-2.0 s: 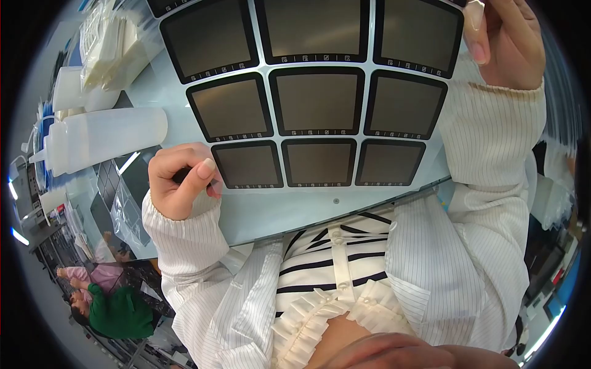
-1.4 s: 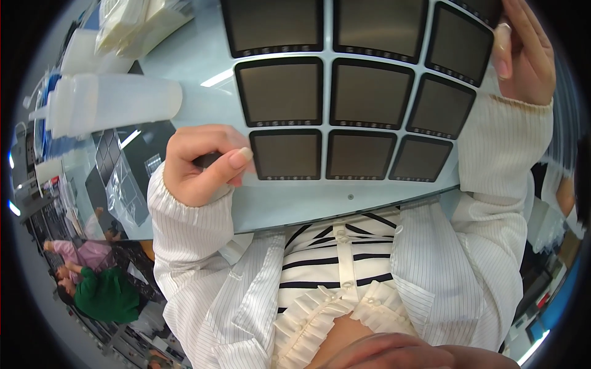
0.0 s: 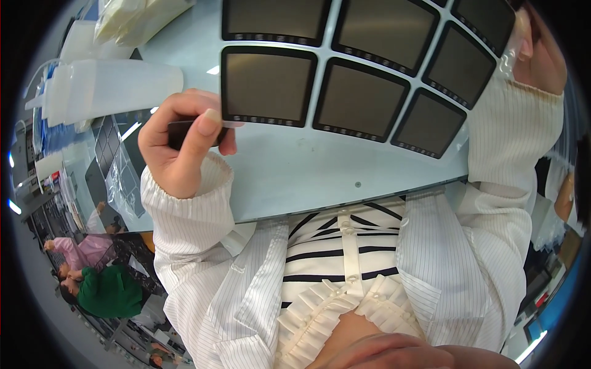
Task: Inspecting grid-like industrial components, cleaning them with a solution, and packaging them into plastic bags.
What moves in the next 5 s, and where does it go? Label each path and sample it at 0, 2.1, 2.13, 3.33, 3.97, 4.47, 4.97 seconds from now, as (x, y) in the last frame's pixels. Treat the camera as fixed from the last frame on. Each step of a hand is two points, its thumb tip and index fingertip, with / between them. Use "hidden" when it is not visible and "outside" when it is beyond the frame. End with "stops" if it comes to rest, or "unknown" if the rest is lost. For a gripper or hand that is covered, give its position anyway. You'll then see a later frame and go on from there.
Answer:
clear sheet with a grid of dark panels: (383, 23) (228, 87) (225, 89) (249, 50) (160, 95) outside (348, 104)
small dark panel: (189, 135) hidden hidden (298, 188) (300, 180) (313, 218) hidden
small dark panel: (428, 125) (374, 186) (367, 182) (303, 142) (299, 172) (320, 216) hidden
left hand: (210, 116)/(215, 118) (356, 222)/(374, 183) (351, 220)/(367, 183) (281, 162)/(300, 150) (273, 154)/(300, 140) (320, 231)/(335, 196) (189, 143)/(192, 134)

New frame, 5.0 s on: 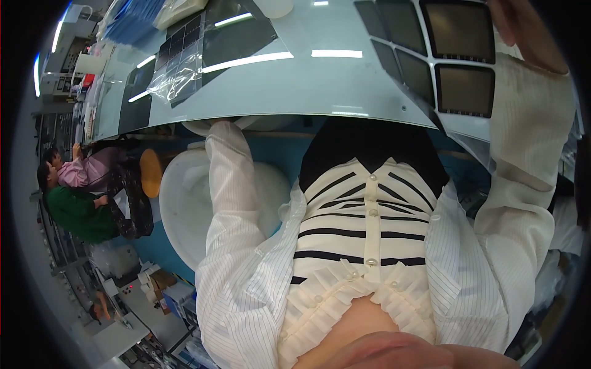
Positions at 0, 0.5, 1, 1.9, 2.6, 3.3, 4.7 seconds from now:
clear sheet with a grid of dark panels: (434, 46) (385, 68) (410, 58) (402, 76) (393, 83) (389, 81) (376, 24)
crinkled clear film with a few dark panels: (177, 65) (177, 65) (177, 65) (177, 65) (177, 65) (177, 65) (170, 94)
left hand: (238, 101)/(243, 96) (311, 131)/(305, 92) (312, 91)/(307, 52) (311, 98)/(318, 70) (315, 124)/(305, 75) (207, 100)/(201, 90) (117, 83)/(122, 85)

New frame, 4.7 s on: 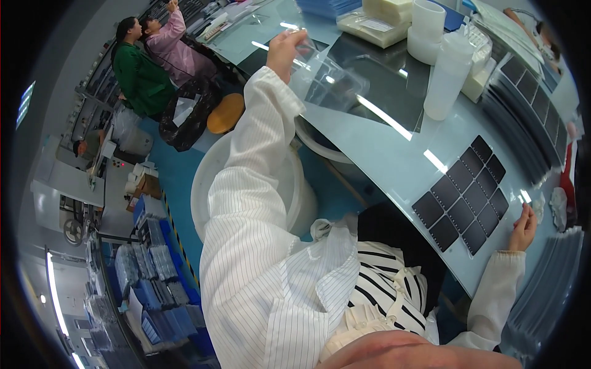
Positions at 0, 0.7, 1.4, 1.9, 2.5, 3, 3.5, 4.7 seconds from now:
crinkled clear film with a few dark panels: (325, 78) (424, 245) (434, 243) (446, 223) (477, 206) (392, 136) (398, 149) (428, 211)
small dark panel: hidden hidden (497, 204) (498, 212) (510, 221) (473, 250) (459, 248) (467, 249)
left hand: (302, 30)/(303, 35) (470, 243)/(453, 227) (464, 235)/(456, 228) (463, 182)/(460, 200) (440, 168)/(458, 175) (373, 63)/(417, 82) (391, 67)/(408, 98) (481, 164)/(473, 197)
right hand: (525, 209)/(523, 206) (485, 237)/(495, 174) (486, 244)/(495, 188) (490, 228)/(506, 185) (508, 234)/(518, 194) (457, 263)/(482, 234) (444, 260)/(459, 252) (430, 241)/(455, 197)

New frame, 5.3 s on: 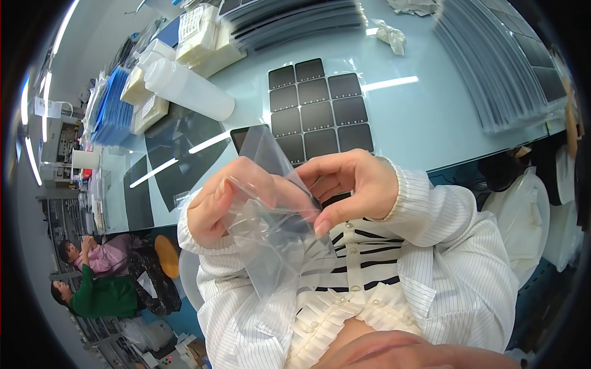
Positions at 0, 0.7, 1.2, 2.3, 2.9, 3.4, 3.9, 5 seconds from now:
crinkled clear film with a few dark panels: (275, 217) (299, 172) (303, 159) (160, 170) stops
small dark panel: hidden (306, 118) (326, 100) (361, 68) (339, 66) (344, 65) (343, 66) hidden
left hand: (224, 181)/(268, 201) (248, 172)/(269, 194) (234, 156)/(263, 136) (128, 184)/(115, 193) (274, 92)/(277, 79) (266, 101)/(273, 80) (262, 97)/(270, 82) (247, 77)/(248, 66)
right hand: (318, 234)/(288, 181) (336, 159)/(324, 110) (327, 112)/(319, 89) (361, 84)/(356, 56) (339, 77)/(340, 64) (347, 76)/(344, 63) (348, 62)/(346, 46) (379, 18)/(387, 11)

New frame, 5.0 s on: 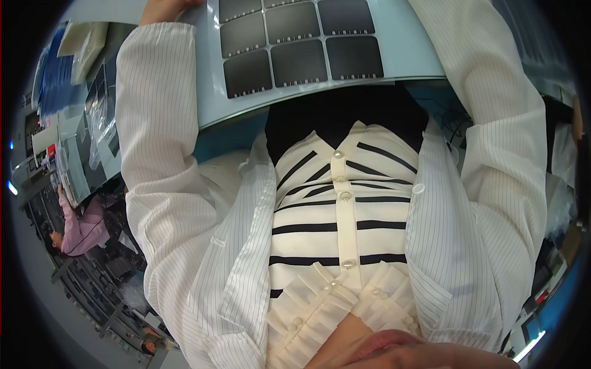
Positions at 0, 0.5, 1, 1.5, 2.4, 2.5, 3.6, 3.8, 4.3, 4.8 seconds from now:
clear sheet with a grid of dark panels: (294, 23) (292, 20) (296, 15) (296, 8) (310, 48) (310, 47) (309, 33) (310, 27) (300, 34) hidden
small dark panel: (355, 57) (355, 57) (355, 57) (380, 81) (390, 161) (390, 161) (379, 127) (371, 127) (338, 118) (516, 78)
left hand: outside outside outside (212, 2)/outside (217, 43)/(219, 15) (217, 42)/(219, 14) (228, 27)/outside (228, 29)/outside (219, 31)/(215, 3) (213, 11)/(236, 16)

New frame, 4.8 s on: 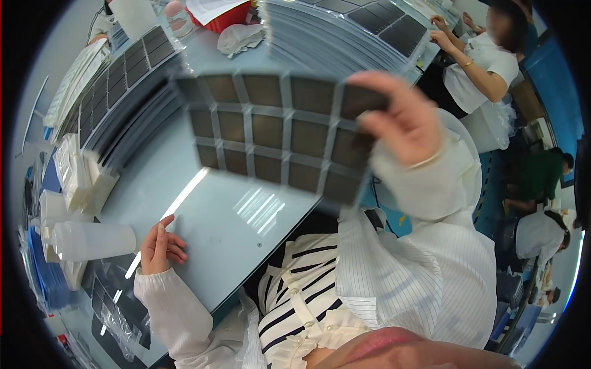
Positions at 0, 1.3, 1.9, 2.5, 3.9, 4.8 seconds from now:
clear sheet with a grid of dark panels: (272, 132) outside outside outside hidden hidden
clear sheet with a grid of dark panels: (118, 78) (118, 78) (121, 80) (207, 219) (215, 219) (214, 218)
left hand: (157, 223)/(170, 217) (170, 224)/(178, 216) (177, 227)/(186, 215) (152, 214)/(154, 199) (178, 239)/(181, 248) (179, 239)/(179, 250)
right hand: (375, 118)/(363, 79) (340, 27)/(331, 0) (184, 50)/(170, 42) (258, 287)/(242, 282) (252, 175)/(268, 174) (253, 174)/(272, 170)

